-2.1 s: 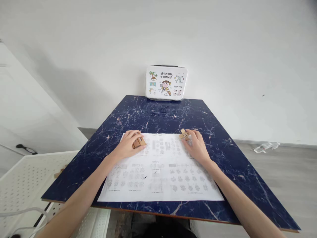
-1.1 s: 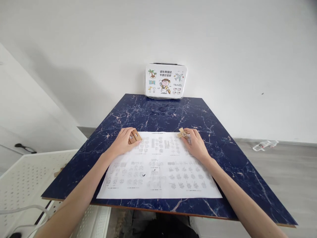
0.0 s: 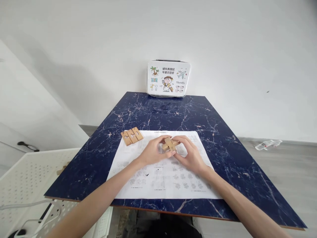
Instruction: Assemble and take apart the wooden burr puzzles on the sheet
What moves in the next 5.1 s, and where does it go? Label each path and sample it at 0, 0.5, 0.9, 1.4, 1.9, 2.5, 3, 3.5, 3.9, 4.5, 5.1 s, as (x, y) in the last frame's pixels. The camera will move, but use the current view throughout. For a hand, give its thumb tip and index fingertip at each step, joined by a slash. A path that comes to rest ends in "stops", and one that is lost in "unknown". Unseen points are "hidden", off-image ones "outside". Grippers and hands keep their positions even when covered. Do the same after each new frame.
light wooden puzzle piece: (169, 143) (171, 140) (170, 137) (171, 137) (172, 137) (174, 138) (172, 136) (169, 143) (170, 143) (145, 134) (145, 132)
light wooden puzzle piece: hidden hidden hidden hidden hidden hidden hidden (163, 144) (160, 148) (170, 137) (166, 143)
left hand: (174, 152)/(173, 138) (175, 152)/(172, 133) (172, 142)/(171, 136) (171, 143)/(170, 134) (169, 136)/(174, 142) (169, 134)/(177, 142) (167, 135)/(172, 132) (173, 154)/(171, 132) (172, 150)/(170, 132) (149, 136)/(148, 130) (169, 154)/(170, 133)
right hand: (174, 150)/(171, 140) (173, 145)/(174, 148) (172, 144)/(172, 145) (173, 144)/(172, 148) (174, 144)/(172, 141) (174, 144)/(174, 142) (175, 142)/(173, 142) (172, 148)/(171, 148) (168, 152)/(170, 154) (175, 143)/(175, 145) (172, 145)/(173, 151)

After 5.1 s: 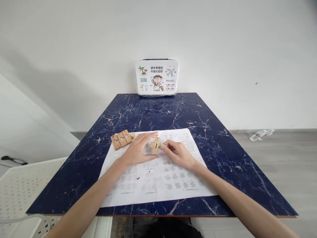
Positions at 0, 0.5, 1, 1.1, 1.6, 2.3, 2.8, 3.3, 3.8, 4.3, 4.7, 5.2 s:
light wooden puzzle piece: (132, 136) (132, 136) hidden hidden hidden (138, 140) (134, 139) (132, 141) stops
light wooden puzzle piece: (156, 145) (159, 149) (142, 137) (142, 137) (141, 138) (141, 139) (137, 138) (136, 139) stops
light wooden puzzle piece: (162, 146) (164, 144) (164, 137) (165, 137) (153, 143) (145, 138) (141, 137) (140, 137) stops
brown slotted wooden slat: (116, 141) (116, 141) (116, 141) (116, 141) (116, 141) (116, 141) (116, 141) (116, 141) (116, 141) (116, 141) (116, 141) (107, 146)
left hand: (160, 156)/(160, 134) (163, 159)/(163, 141) (146, 141)/(141, 135) (145, 141)/(141, 136) (158, 154)/(155, 137) (148, 142)/(146, 134) (144, 143)/(141, 131) (139, 144)/(135, 133) (141, 141)/(141, 133) (139, 175)/(144, 158) (126, 171)/(127, 160) (125, 165)/(120, 148)
right hand: (162, 146)/(164, 153) (163, 143)/(166, 150) (168, 140)/(170, 144) (169, 140)/(170, 143) (163, 151)/(160, 146) (165, 150)/(161, 147) (164, 150)/(161, 148) (164, 150)/(161, 149) (164, 150)/(161, 149) stops

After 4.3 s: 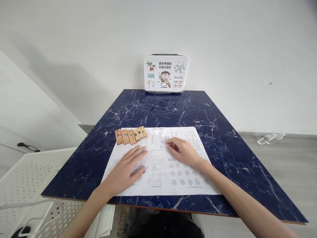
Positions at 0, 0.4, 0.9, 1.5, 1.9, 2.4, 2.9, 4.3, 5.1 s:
brown slotted wooden slat: (119, 137) (119, 137) (118, 137) (118, 135) (121, 152) (149, 153) (153, 155) (161, 132) (174, 136)
brown slotted wooden slat: (125, 137) (125, 137) (125, 137) (125, 135) (128, 153) (157, 155) (160, 154) (166, 152) (166, 152)
brown slotted wooden slat: (132, 137) (132, 137) (132, 137) (132, 136) (136, 156) (165, 163) (169, 157) (184, 135) (178, 133)
left hand: (144, 169)/(149, 152) (132, 164)/(133, 153) (130, 158)/(126, 141) (136, 151)/(132, 134) (139, 176)/(137, 155) (171, 188)/(168, 159) (160, 167)/(160, 140) (163, 129)/(167, 134) (170, 137)/(169, 145)
right hand: (169, 147)/(166, 146) (169, 147)/(166, 147) (169, 147)/(166, 147) (169, 147)/(166, 147) (169, 147)/(166, 148) (168, 147)/(166, 146) (165, 172)/(161, 150) (185, 124)/(182, 137) (178, 130)/(177, 141)

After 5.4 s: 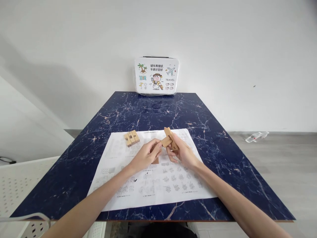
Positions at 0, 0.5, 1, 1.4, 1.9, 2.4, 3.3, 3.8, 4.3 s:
brown slotted wooden slat: (166, 142) (165, 143) (164, 144) (164, 143) (163, 142) (161, 144) (160, 147) stops
brown slotted wooden slat: (171, 138) (170, 136) (168, 138) (167, 139) (164, 136) (163, 137) (163, 138) stops
right hand: (172, 134)/(165, 143) (166, 144)/(166, 127) (163, 147)/(163, 130) (164, 145)/(160, 130) (164, 145)/(160, 131) (164, 146)/(160, 132) (167, 145)/(160, 134) stops

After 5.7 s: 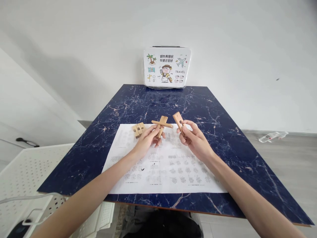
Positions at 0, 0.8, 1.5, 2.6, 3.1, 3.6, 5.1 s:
brown slotted wooden slat: (162, 125) (163, 134) (165, 136) (165, 136) (165, 137) (165, 138) (162, 133)
brown slotted wooden slat: (179, 122) (172, 127) (168, 129) (167, 130) (167, 130) (167, 133) (169, 137)
brown slotted wooden slat: (163, 124) (163, 127) (164, 128) (164, 127) (164, 127) (164, 127) (170, 128)
left hand: (162, 128)/(164, 131) (164, 132)/(166, 136) (165, 135)/(165, 143) (164, 134)/(163, 144) (165, 137)/(163, 146) (164, 137)/(164, 146) (166, 139)/(167, 136)
right hand: (183, 126)/(182, 125) (178, 132)/(174, 128) (175, 133)/(171, 135) (174, 137)/(170, 138) (173, 138)/(172, 142) (175, 138)/(175, 145) (175, 138)/(174, 141)

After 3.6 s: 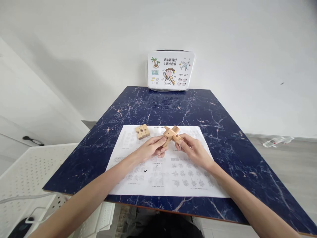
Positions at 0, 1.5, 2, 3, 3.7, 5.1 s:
brown slotted wooden slat: (168, 139) (166, 135) (166, 137) (165, 136) (167, 135) (167, 133)
brown slotted wooden slat: (171, 134) (173, 138) (172, 141) (172, 142) (173, 138) (175, 137)
brown slotted wooden slat: (167, 129) (174, 130) (171, 132) (172, 134) stops
left hand: (168, 138)/(168, 147) (170, 141)/(170, 137) (167, 137)/(168, 141) (168, 136)/(167, 140) (174, 149)/(169, 129) (174, 147)/(167, 128)
right hand: (179, 140)/(178, 146) (179, 140)/(177, 143) (178, 142)/(174, 142) (177, 140)/(173, 140) (178, 136)/(177, 139) (179, 135)/(178, 143)

